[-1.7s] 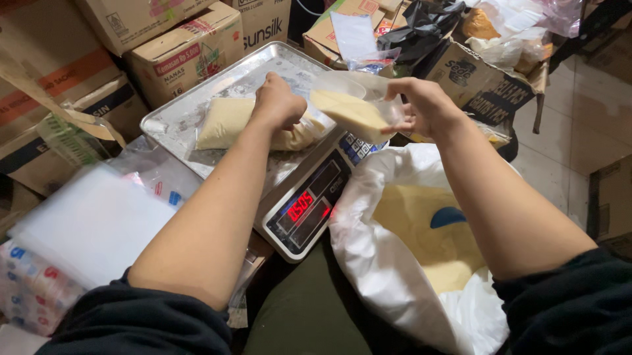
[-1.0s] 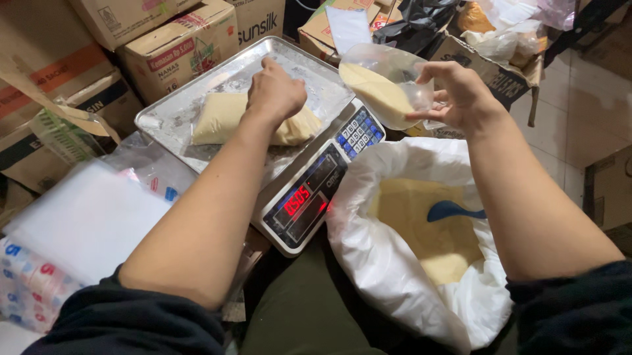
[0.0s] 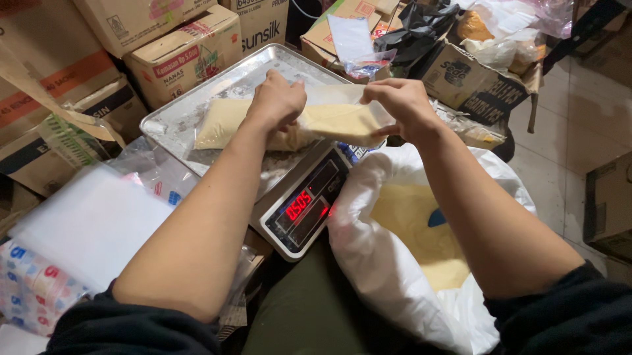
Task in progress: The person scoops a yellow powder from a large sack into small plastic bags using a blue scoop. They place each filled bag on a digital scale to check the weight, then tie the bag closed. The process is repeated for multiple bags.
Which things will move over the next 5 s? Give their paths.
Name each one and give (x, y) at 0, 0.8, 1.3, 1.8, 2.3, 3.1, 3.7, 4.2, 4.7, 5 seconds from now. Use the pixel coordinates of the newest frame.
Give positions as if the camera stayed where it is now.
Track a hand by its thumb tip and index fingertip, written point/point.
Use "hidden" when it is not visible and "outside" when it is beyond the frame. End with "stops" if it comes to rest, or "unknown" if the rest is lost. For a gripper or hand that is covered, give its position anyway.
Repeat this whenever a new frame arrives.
clear plastic cup: (348, 114) (373, 105) (448, 194) (368, 87) (343, 99) (427, 231) (418, 239) stops
small plastic bag of yellow powder: (245, 124) (248, 126) (257, 125) (252, 125) (257, 123) (254, 126) (244, 122) (248, 121) (241, 123) (235, 94)
left hand: (301, 82)/(274, 82) (294, 75)/(265, 72) (287, 75)/(258, 74) (290, 78)/(260, 76) (267, 79)/(233, 73) (278, 89)/(245, 81) (317, 107)/(280, 98) (325, 121)/(304, 116) (310, 100)/(302, 108) (229, 29)/(234, 35)
right hand: (366, 96)/(364, 95) (410, 97)/(400, 94) (486, 166)/(461, 162) (403, 78)/(401, 56) (381, 80)/(376, 62) (450, 204)/(423, 190) (328, 108)/(314, 89) (321, 115)/(312, 112) (317, 111)/(314, 109) (279, 34)/(287, 25)

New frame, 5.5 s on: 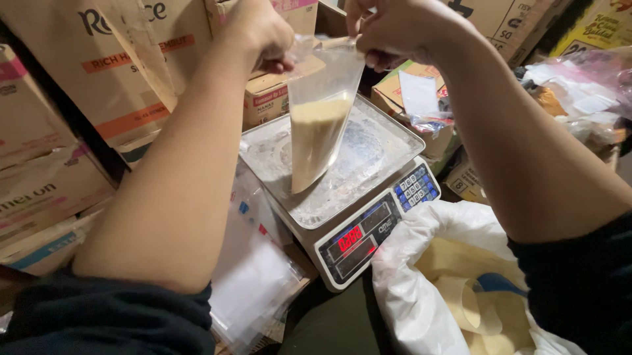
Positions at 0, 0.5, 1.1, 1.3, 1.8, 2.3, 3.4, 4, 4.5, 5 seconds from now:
small plastic bag of yellow powder: (320, 123) (323, 135) (328, 159) (332, 158) (345, 185) (362, 208) (325, 213) (442, 161) (485, 124) (339, 147)
left hand: (288, 39)/(287, 42) (299, 46)/(302, 47) (362, 112)/(353, 120) (361, 108)/(367, 122) (391, 140)/(405, 115) (442, 120)/(454, 137) (467, 179)/(459, 191) (488, 111)/(488, 101) (442, 25)/(438, 22) (354, 96)/(355, 96)
right hand: (360, 50)/(355, 40) (302, 82)/(319, 65) (291, 75)/(315, 79) (296, 75)/(326, 80) (348, 165)/(316, 104) (399, 161)/(378, 71) (539, 187)/(548, 188) (543, 123)/(521, 133) (392, 77)/(381, 84) (365, 112)/(363, 116)

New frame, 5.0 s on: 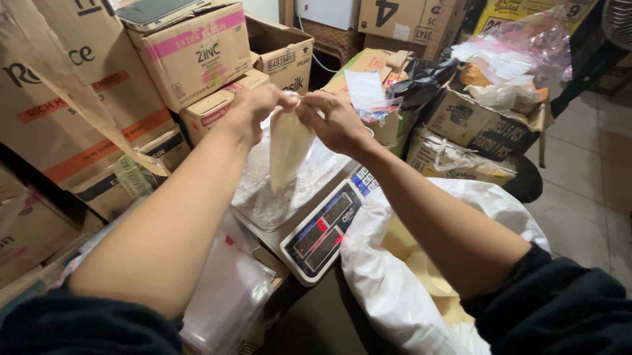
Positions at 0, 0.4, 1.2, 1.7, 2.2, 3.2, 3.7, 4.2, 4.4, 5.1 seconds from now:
small plastic bag of yellow powder: (289, 146) (290, 177) (290, 193) (284, 184) (283, 179) (282, 179) (283, 177) (286, 177) (286, 176) (372, 172)
left hand: (292, 95)/(295, 95) (300, 134)/(301, 126) (276, 154)/(277, 129) (261, 123)/(239, 107) (266, 130)/(265, 122) (271, 124)/(272, 123) (275, 131)/(278, 126) (276, 132)/(283, 131) (276, 134)/(282, 133) (357, 89)/(373, 95)
right hand: (303, 108)/(303, 112) (308, 118)/(301, 129) (277, 139)/(280, 130) (273, 133)/(278, 131) (283, 134)/(271, 129) (277, 132)/(276, 130) (275, 114)/(283, 125) (276, 99)/(279, 121) (275, 93)/(278, 115) (420, 167)/(360, 164)

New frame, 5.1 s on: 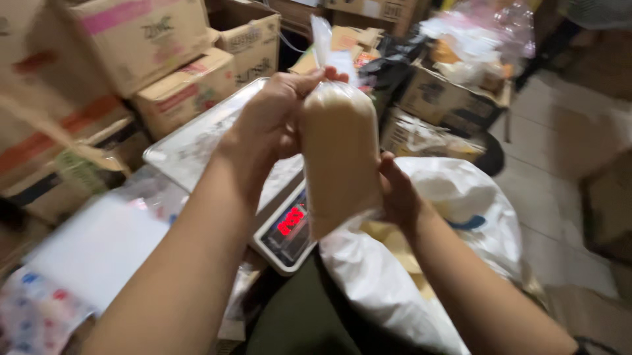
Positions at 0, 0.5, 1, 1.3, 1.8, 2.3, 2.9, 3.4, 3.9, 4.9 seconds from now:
small plastic bag of yellow powder: (341, 158) (475, 250) (562, 298) (541, 275) (541, 275) hidden hidden hidden hidden hidden
small clear plastic bag: hidden hidden hidden hidden hidden hidden hidden (144, 270) (156, 266) (252, 291)
left hand: (321, 71)/(338, 77) (510, 186)/(518, 196) (562, 302)/(543, 280) (566, 318)/(554, 305) (574, 302)/(561, 290) (520, 226)/(517, 216) (347, 189)/(343, 179) (206, 230)/(198, 218) (192, 282)/(190, 277) (265, 229)/(257, 236)
right hand: (387, 150)/(328, 150) (533, 269)/(477, 250) (567, 296)/(548, 292) (548, 296)/(540, 292) (535, 289)/(530, 278) (527, 221)/(530, 214) (365, 190)/(363, 180) (223, 227)/(221, 220) (221, 234)/(218, 229) (260, 247)/(271, 247)

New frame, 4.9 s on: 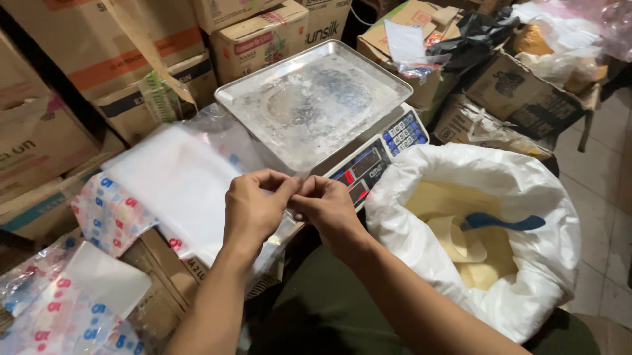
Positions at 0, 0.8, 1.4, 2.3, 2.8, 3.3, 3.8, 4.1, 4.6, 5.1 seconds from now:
clear plastic cup: (457, 239) (457, 239) (454, 240) (450, 241) (453, 247) (447, 221) (438, 217) (431, 213) (429, 240) (442, 239)
small clear plastic bag: (276, 232) (361, 188) (418, 225) (349, 236) (362, 223) (348, 236) (355, 245) (407, 266) (449, 203) (445, 176)
left hand: (298, 177)/(288, 183) (323, 160)/(339, 166) (417, 182)/(425, 175) (420, 238)/(421, 231) (437, 269)/(435, 267) (423, 280)/(418, 278) (424, 275)/(418, 279) (430, 245)/(436, 240) (427, 182)/(446, 184) (444, 160)/(431, 149)
right hand: (289, 195)/(299, 198) (392, 177)/(370, 177) (427, 203)/(426, 181) (452, 229)/(445, 228) (453, 232)/(447, 236) (466, 214)/(460, 204) (430, 224)/(458, 187) (433, 229)/(436, 181) (442, 241)/(427, 210) (469, 237)/(460, 236)

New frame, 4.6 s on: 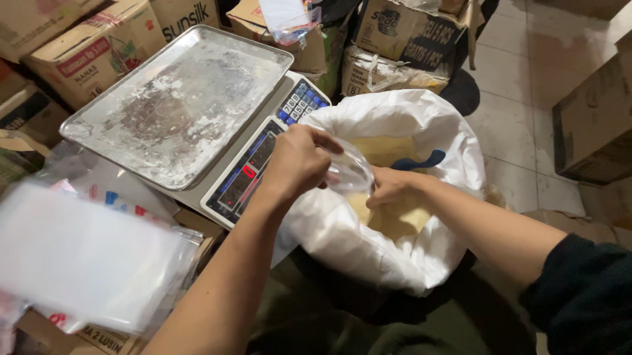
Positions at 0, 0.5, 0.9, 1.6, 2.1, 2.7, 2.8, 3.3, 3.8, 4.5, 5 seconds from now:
clear plastic cup: (361, 205) (378, 198) (378, 193) (408, 109) (448, 85) (458, 74) (456, 72) (445, 70) (443, 62) (458, 36) (404, 140)
small clear plastic bag: (336, 176) (318, 149) (314, 156) (339, 162) (366, 161) (382, 155) (380, 154) (389, 157) (387, 157) (377, 154) (365, 138)
left hand: (318, 157)/(339, 152) (320, 131)/(311, 122) (304, 150)/(303, 129) (350, 132)/(352, 130) (399, 112)/(405, 109) (411, 107)/(416, 100) (410, 104)/(414, 97) (402, 107)/(403, 94) (401, 103)/(402, 87) (382, 99)/(393, 68) (368, 66)/(382, 32)
right hand: (370, 204)/(351, 177) (397, 188)/(391, 190) (404, 184)/(396, 180) (444, 106)/(432, 100) (475, 54)/(491, 39) (442, 46)/(494, 5) (441, 44)/(491, 3) (425, 51)/(469, 1) (415, 48)/outside (450, 7)/outside (389, 164)/(417, 103)

